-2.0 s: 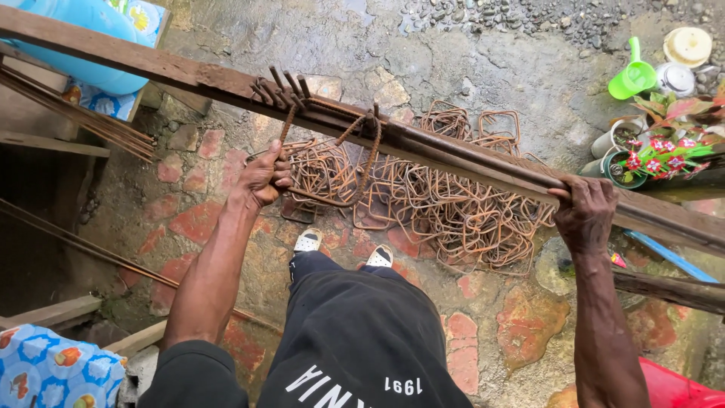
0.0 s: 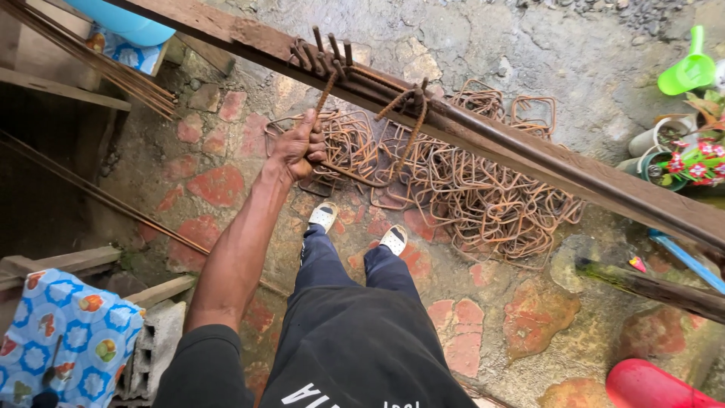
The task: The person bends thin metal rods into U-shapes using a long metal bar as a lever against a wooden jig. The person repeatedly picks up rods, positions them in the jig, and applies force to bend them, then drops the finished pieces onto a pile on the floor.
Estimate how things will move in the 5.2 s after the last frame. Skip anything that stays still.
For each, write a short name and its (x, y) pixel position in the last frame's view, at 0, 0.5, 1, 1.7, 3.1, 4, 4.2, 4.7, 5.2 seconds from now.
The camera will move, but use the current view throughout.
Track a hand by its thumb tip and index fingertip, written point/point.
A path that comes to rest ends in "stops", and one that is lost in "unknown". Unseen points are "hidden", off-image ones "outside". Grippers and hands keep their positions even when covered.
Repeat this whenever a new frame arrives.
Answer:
long metal pipe lever: hidden hidden (543, 246) (419, 267) (355, 206) (312, 190) (308, 200) (429, 313) (445, 361)
square bent rebar stirrup: (365, 130) (367, 125) (368, 131) (376, 130) (385, 128) (378, 128) (377, 130) (385, 127) (367, 119)
left hand: (313, 108)/(318, 129) (309, 104)/(316, 125) (315, 107)/(316, 127) (327, 106)/(331, 128) (340, 116)/(343, 127) (334, 125)/(335, 133) (333, 133)/(332, 138) (337, 126)/(343, 140) (319, 110)/(318, 122)

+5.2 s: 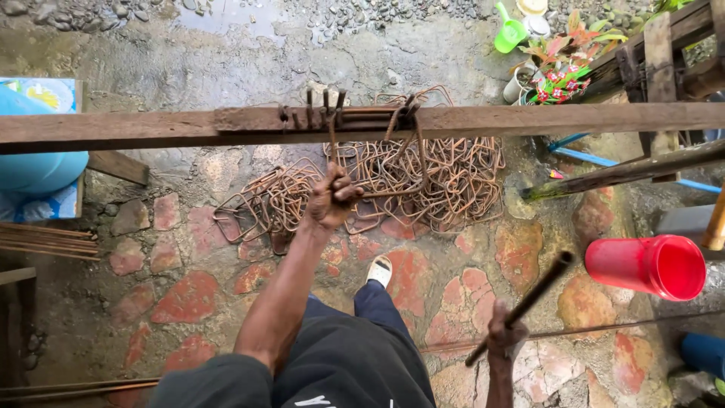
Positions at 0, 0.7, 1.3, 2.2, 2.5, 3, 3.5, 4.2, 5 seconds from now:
long metal pipe lever: (521, 308) (504, 262) (505, 261) (529, 188) (511, 206) (498, 237) (490, 229) (603, 267) (392, 238)
square bent rebar stirrup: (378, 153) (401, 152) (383, 161) (394, 149) (380, 132) (344, 140) (324, 172) (368, 204) hidden
left hand: (333, 165)/(337, 174) (344, 161)/(359, 169) (343, 173)/(348, 167) (343, 169)/(354, 160) (325, 169)/(338, 156) (289, 177)/(304, 166) (275, 208)/(285, 200) (370, 210)/(367, 213) (242, 335)/(239, 336)
right hand: (498, 301)/(496, 324) (491, 271)/(498, 285) (480, 253)/(477, 239) (526, 218)/(532, 199) (518, 244)/(520, 224) (510, 261)/(504, 259) (501, 254)/(498, 258) (568, 259)/(554, 266) (382, 262)/(385, 268)

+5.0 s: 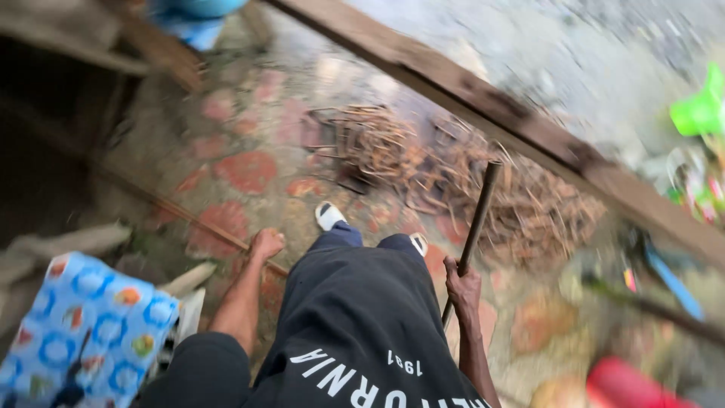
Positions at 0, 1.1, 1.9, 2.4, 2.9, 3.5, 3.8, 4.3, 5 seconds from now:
long metal pipe lever: (470, 244) (219, 83) (252, 154) (245, 201) (238, 247) (262, 258) (267, 283) (297, 289) (335, 296)
long thin rebar rod: hidden hidden hidden hidden outside (105, 22) outside outside outside
left hand: (285, 234)/(281, 233) (140, 175)/(145, 182) outside outside outside (79, 14)/(73, 14) outside outside outside
right hand: (447, 259)/(445, 265) (237, 84)/(215, 81) (232, 142)/(237, 169) unknown

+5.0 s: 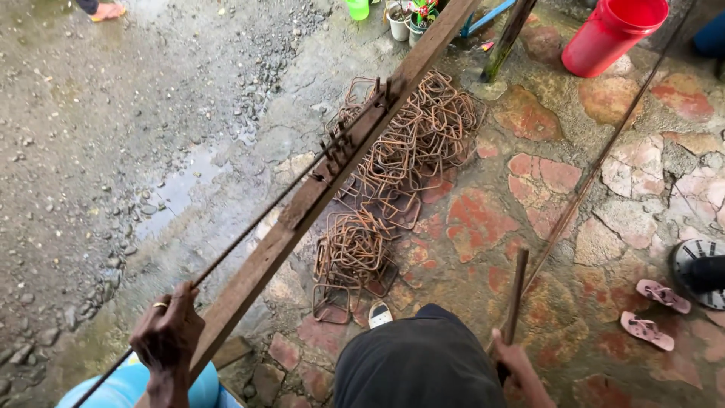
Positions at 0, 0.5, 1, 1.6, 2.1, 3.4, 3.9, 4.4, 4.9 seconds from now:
long metal pipe lever: (512, 312) (493, 273) (509, 195) (532, 32) outside outside outside (460, 3) (460, 2)
long thin rebar rod: (232, 246) (276, 235) (283, 221) (325, 149) (317, 165) (332, 151) (324, 152) (321, 158) (318, 163)
left hand: (189, 284)/(191, 285) (227, 294)/(225, 288) (232, 290)/(223, 277) (362, 115)/(342, 99) (366, 119)/(362, 130) (371, 110)/(363, 122) stops
right hand: (491, 329)/(496, 354) (476, 271)/(483, 300) (503, 204)/(503, 201) (541, 41)/(533, 27) outside outside (458, 7)/(441, 8) (459, 18)/(447, 10) (460, 21)/(447, 12)

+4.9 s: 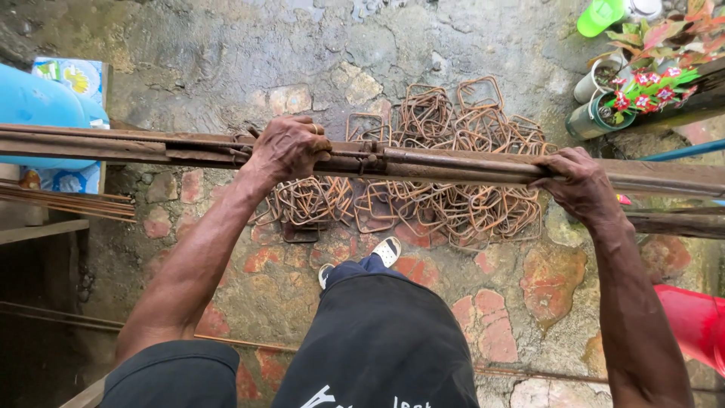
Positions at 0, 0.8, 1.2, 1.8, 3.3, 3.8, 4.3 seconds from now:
long metal pipe lever: (555, 172) (547, 168) (544, 170) (553, 175) (548, 184) (531, 228) (507, 295)
long thin rebar rod: (204, 142) (195, 139) (190, 140) (185, 140) (201, 146) (197, 149) (185, 156)
left hand: (331, 152)/(322, 154) (330, 148)/(313, 156) (332, 145)/(315, 155) (329, 144)/(318, 152) (191, 113)/(176, 147) (200, 120)/(191, 146) (197, 136)/(175, 164)
right hand: (531, 186)/(533, 163) (529, 184)/(533, 162) (623, 202)/(667, 162) (687, 206)/(697, 201) (676, 196)/(689, 209) unknown

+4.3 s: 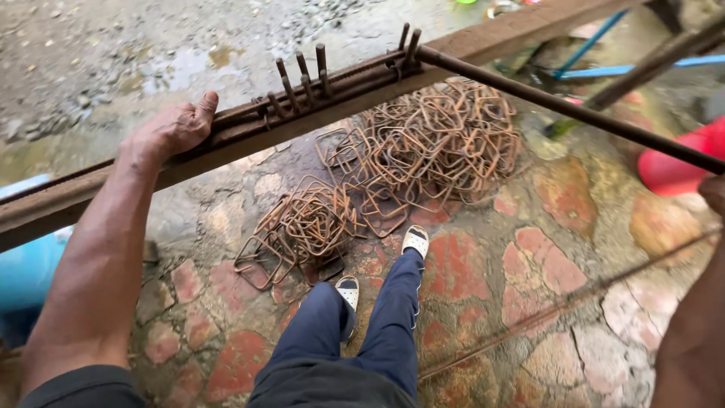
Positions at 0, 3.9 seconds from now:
left hand: (217, 90)/(199, 144) (228, 91)/(226, 127)

